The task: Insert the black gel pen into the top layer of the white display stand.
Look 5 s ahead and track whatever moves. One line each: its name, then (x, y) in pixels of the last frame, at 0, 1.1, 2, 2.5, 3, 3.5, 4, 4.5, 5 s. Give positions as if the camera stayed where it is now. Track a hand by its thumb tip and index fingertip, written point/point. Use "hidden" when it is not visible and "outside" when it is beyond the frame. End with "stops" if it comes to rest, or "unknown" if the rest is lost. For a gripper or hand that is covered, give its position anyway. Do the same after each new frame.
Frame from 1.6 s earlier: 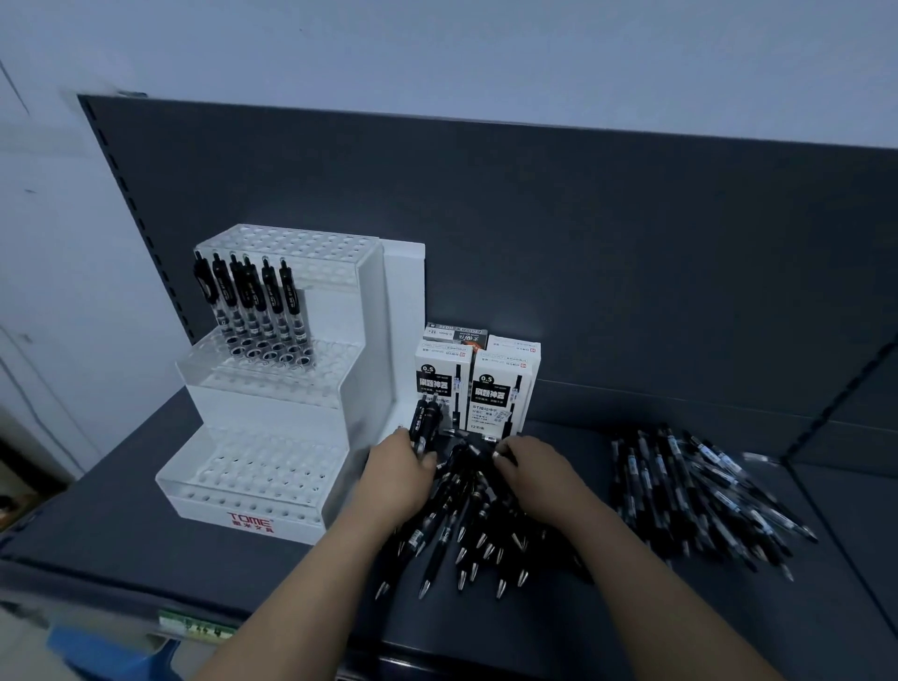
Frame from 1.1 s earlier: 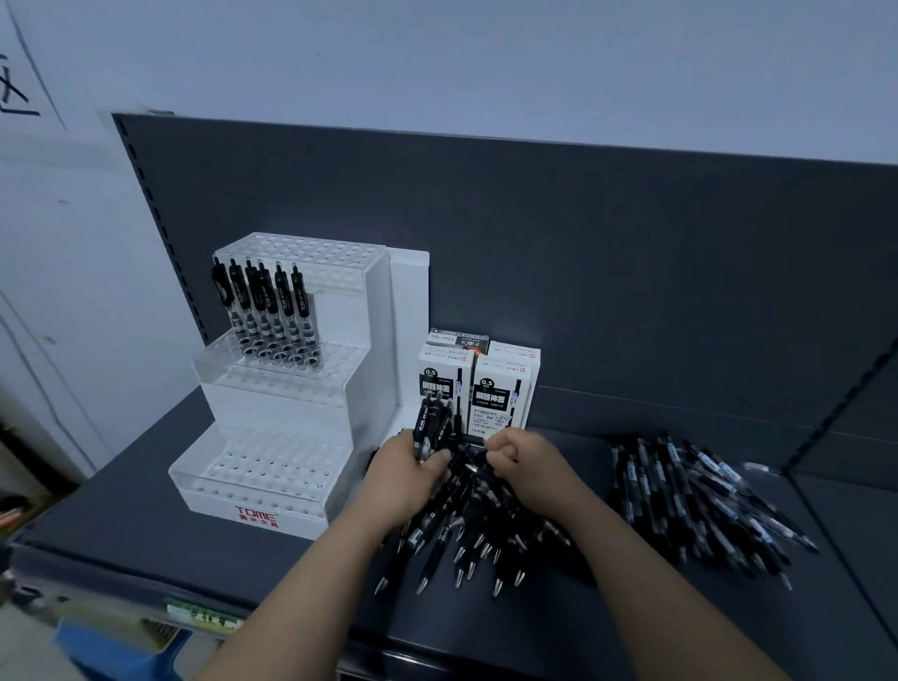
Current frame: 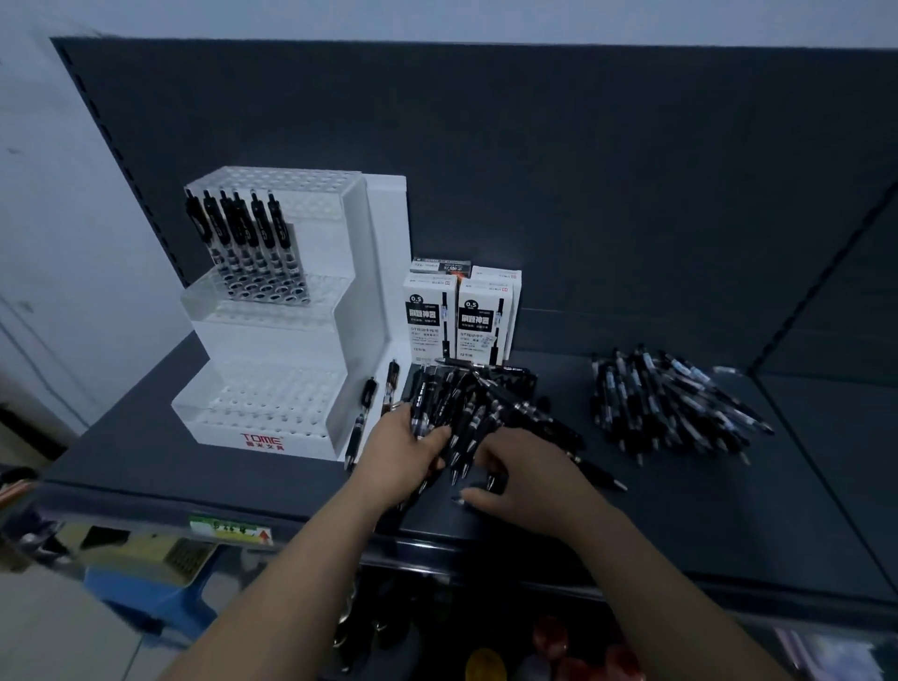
bunch of black gel pens: (432, 410) (226, 287) (202, 259) (200, 257) (205, 252) (233, 248) (208, 250) (204, 246) (219, 246)
black gel pen: hidden (359, 284) (296, 224) (302, 240) (304, 245) (286, 239) stops
black gel pen: hidden hidden hidden hidden hidden (274, 284) (303, 239) (308, 246) (296, 236)
left hand: (445, 425)/(435, 429) (252, 294)/(248, 307) (218, 268)/(218, 279) (217, 268)/(218, 276) (225, 268)/(226, 276) (256, 257)/(266, 270) (219, 272)/(217, 275) (220, 252)/(217, 256) (238, 254)/(240, 270)
right hand: (459, 490)/(479, 467) (342, 272)/(342, 260) (300, 225)/(302, 228) (305, 239)/(311, 251) (301, 255)/(312, 272) (290, 239)/(290, 245) (321, 220)/(327, 237) (312, 237)/(336, 259) (346, 191)/(344, 217)

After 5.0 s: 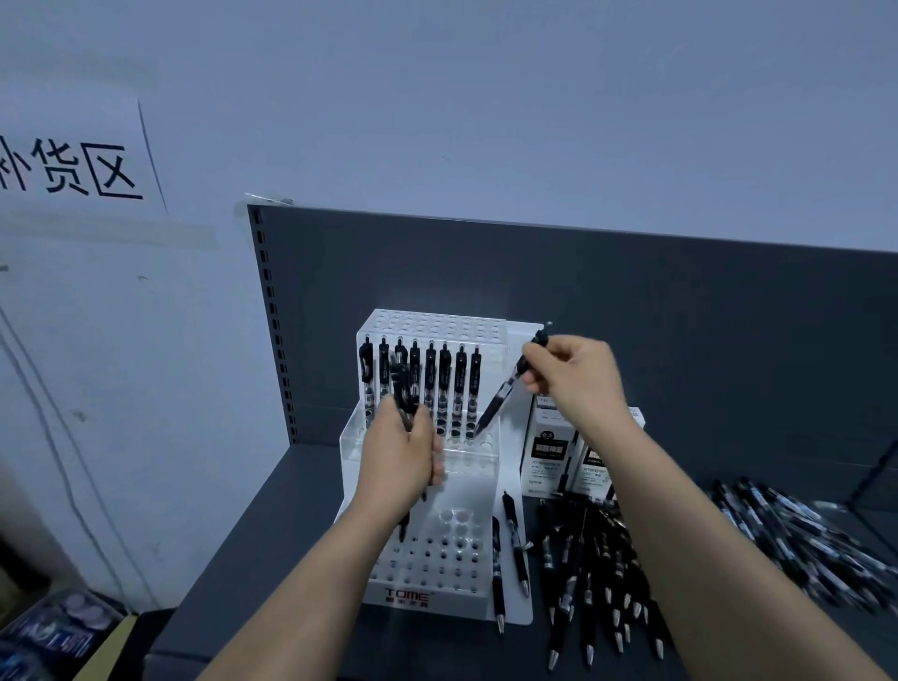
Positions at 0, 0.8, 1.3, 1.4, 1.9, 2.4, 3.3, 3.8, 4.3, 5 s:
bunch of black gel pens: (404, 395) (390, 399) (427, 407) (435, 411) (402, 400) (398, 393) (426, 394) (382, 387) (392, 383) (416, 381)
black gel pen: (512, 381) (489, 392) (495, 379) (495, 379) (495, 379) (495, 379) hidden hidden hidden hidden
black gel pen: hidden hidden hidden (454, 402) (518, 370) (494, 398) hidden hidden hidden hidden
black gel pen: hidden hidden hidden hidden hidden hidden (456, 398) (488, 376) (473, 392) (470, 393)
left hand: (423, 403)/(421, 417) (404, 405)/(411, 417) (452, 416)/(455, 421) (462, 422)/(462, 424) (414, 403)/(410, 431) (405, 397)/(409, 420) (442, 413)/(451, 406) (385, 403)/(403, 404) (391, 397)/(404, 403) (411, 397)/(412, 387)
right hand: (528, 348)/(527, 372) (489, 371)/(502, 394) (463, 389)/(473, 415) (462, 399)/(471, 421) (531, 346)/(526, 344) (505, 379)/(510, 384) (456, 371)/(471, 397) (494, 354)/(506, 371) (464, 380)/(488, 412) (466, 374)/(491, 396)

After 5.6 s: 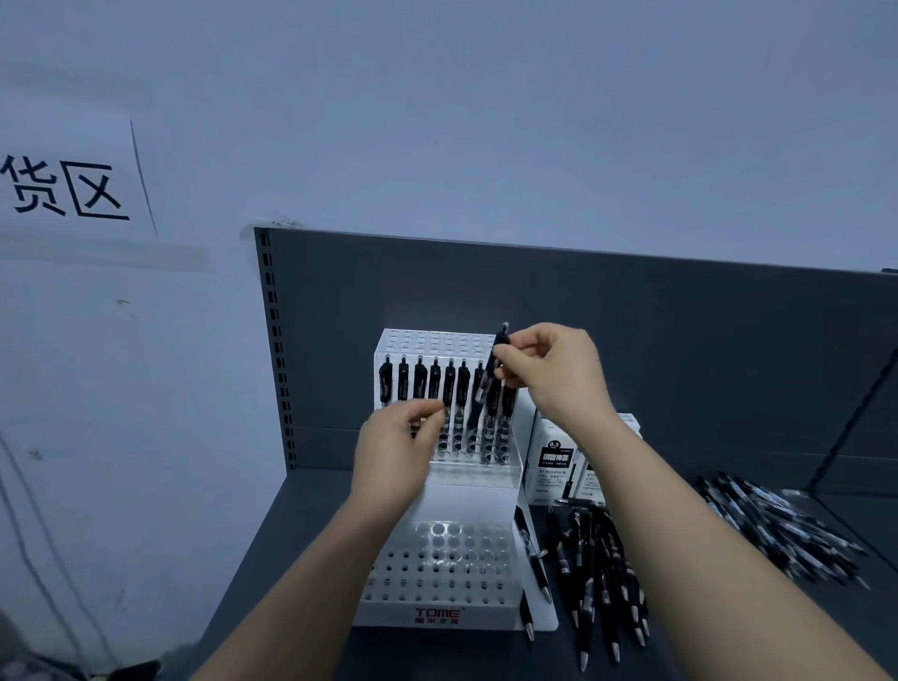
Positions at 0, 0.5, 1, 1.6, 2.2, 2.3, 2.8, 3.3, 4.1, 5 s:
black gel pen: (487, 376) (475, 406) (478, 410) hidden hidden hidden hidden hidden hidden hidden
bunch of black gel pens: hidden hidden hidden hidden (609, 539) (610, 537) (612, 512) (652, 518) (492, 460) (421, 427)
black gel pen: hidden hidden hidden hidden hidden hidden hidden hidden (595, 402) (514, 415)
left hand: (440, 411)/(442, 397) (414, 436)/(413, 424) (415, 435)/(415, 425) (588, 500)/(571, 483) (619, 559)/(580, 544) (616, 562)/(579, 541) (617, 531)/(612, 539) (666, 533)/(662, 553) (500, 476)/(507, 496) (432, 439)/(433, 463)
right hand: (499, 350)/(502, 353) (481, 386)/(491, 407) (477, 388)/(489, 415) (651, 486)/(654, 492) (653, 556)/(660, 542) (658, 552)/(660, 539) (673, 559)/(664, 522) (661, 498)/(650, 507) (614, 393)/(601, 387) (525, 415)/(532, 432)

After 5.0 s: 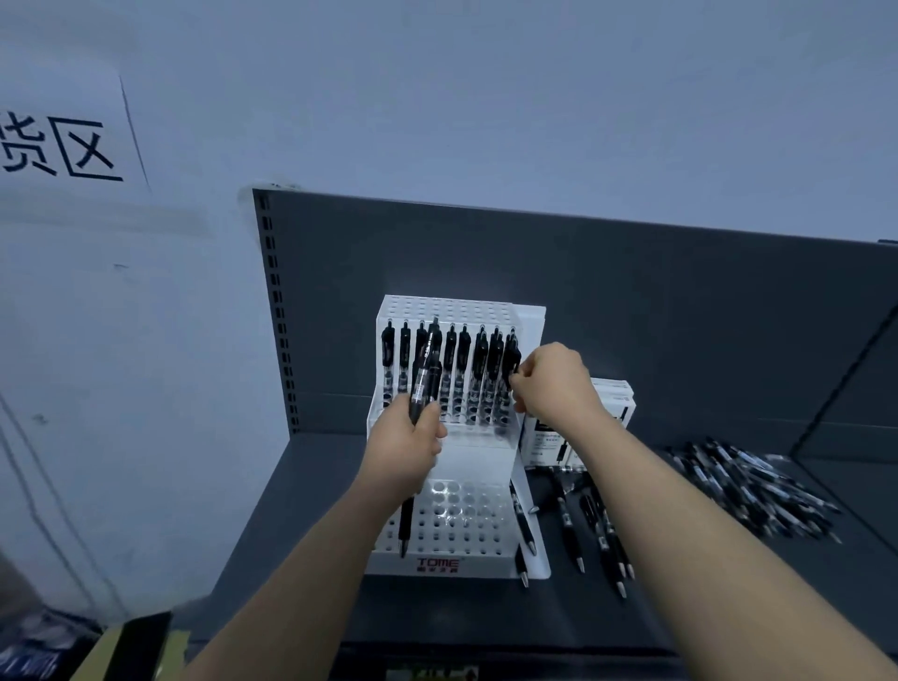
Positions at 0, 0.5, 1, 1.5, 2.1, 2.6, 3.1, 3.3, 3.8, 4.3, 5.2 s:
bunch of black gel pens: (424, 389) (454, 392) (415, 377) (407, 376) (436, 386) (415, 376) (421, 370) (424, 372) (431, 374) (414, 368) hidden
black gel pen: hidden (481, 393) (511, 365) (494, 376) hidden hidden hidden hidden hidden hidden hidden
black gel pen: hidden hidden hidden hidden (450, 389) (535, 369) (518, 377) (511, 387) (511, 387) hidden hidden
left hand: (434, 400)/(435, 423) (474, 404)/(472, 434) (420, 400)/(433, 421) (419, 391)/(424, 426) (446, 400)/(461, 416) (422, 393)/(416, 429) (420, 386)/(414, 419) (422, 389)/(422, 418) (445, 399)/(443, 404) (410, 382)/(429, 387) (457, 403)/(457, 384)
right hand: (524, 379)/(530, 395) (473, 379)/(486, 398) (525, 337)/(533, 354) (499, 356)/(507, 379) (456, 378)/(460, 399) (556, 333)/(560, 344) (532, 345)/(529, 356) (527, 366)/(525, 375) (526, 369)/(524, 363) (523, 341)/(531, 351) (481, 342)/(485, 344)

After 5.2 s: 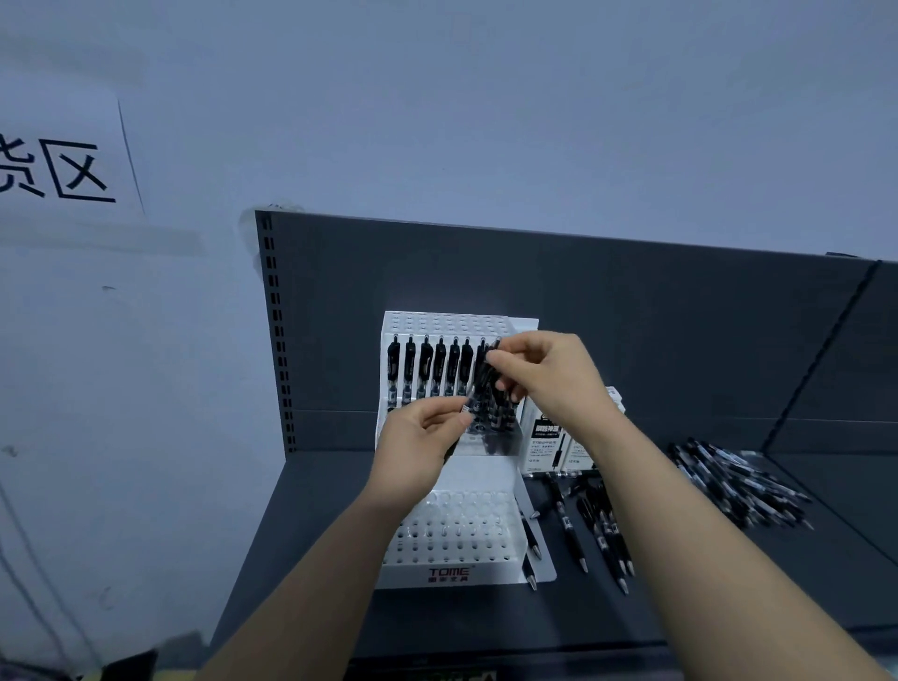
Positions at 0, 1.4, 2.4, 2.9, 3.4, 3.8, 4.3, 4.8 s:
black gel pen: (473, 402) (484, 384) hidden hidden hidden hidden hidden hidden
bunch of black gel pens: hidden hidden (626, 501) (628, 498) (638, 493) (615, 453) (454, 393) (380, 381)
black gel pen: hidden hidden hidden hidden hidden (630, 446) (535, 360) (479, 365)
left hand: (468, 413)/(466, 394) (424, 414)/(418, 412) (642, 522)/(586, 510) (626, 525)/(607, 528) (654, 511)/(649, 519) (627, 455)/(628, 492) (459, 414)/(453, 432) (386, 403)/(383, 421)
right hand: (490, 353)/(493, 356) (483, 346)/(487, 329) (681, 530)/(682, 521) (670, 518)/(668, 507) (644, 466)/(656, 494) (614, 424)/(622, 436) (546, 325)/(541, 336) (482, 326)/(476, 340)

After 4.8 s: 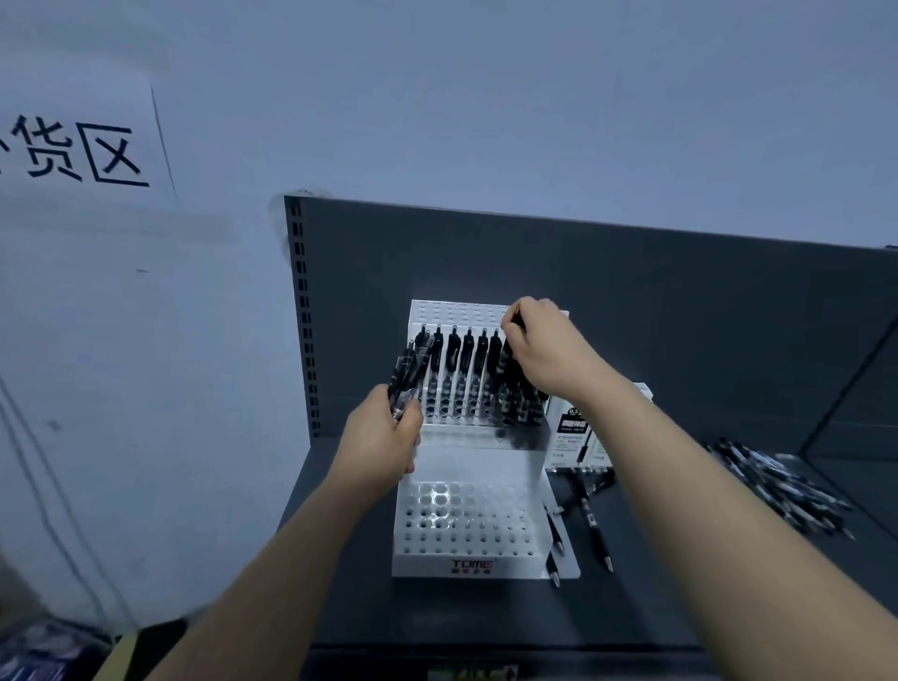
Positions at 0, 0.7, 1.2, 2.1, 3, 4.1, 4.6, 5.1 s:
bunch of black gel pens: (408, 372) (404, 374) (430, 371) (396, 372) (417, 376) (380, 371) (405, 366) (370, 368)
black gel pen: hidden hidden (460, 354) (486, 344) hidden hidden hidden hidden
black gel pen: hidden hidden hidden hidden (448, 365) (467, 362) hidden hidden
black gel pen: hidden hidden hidden hidden hidden hidden (430, 363) (463, 346)
left hand: (414, 394)/(410, 413) (413, 391)/(408, 414) (440, 389)/(444, 408) (397, 396)/(404, 419) (431, 392)/(444, 396) (382, 387)/(387, 412) (411, 385)/(424, 401) (374, 378)/(383, 403)
right hand: (514, 318)/(507, 332) (504, 326)/(508, 337) (477, 325)/(482, 342) (504, 319)/(519, 327) (465, 334)/(466, 345) (469, 337)/(486, 352) (436, 341)/(441, 350) (469, 325)/(479, 339)

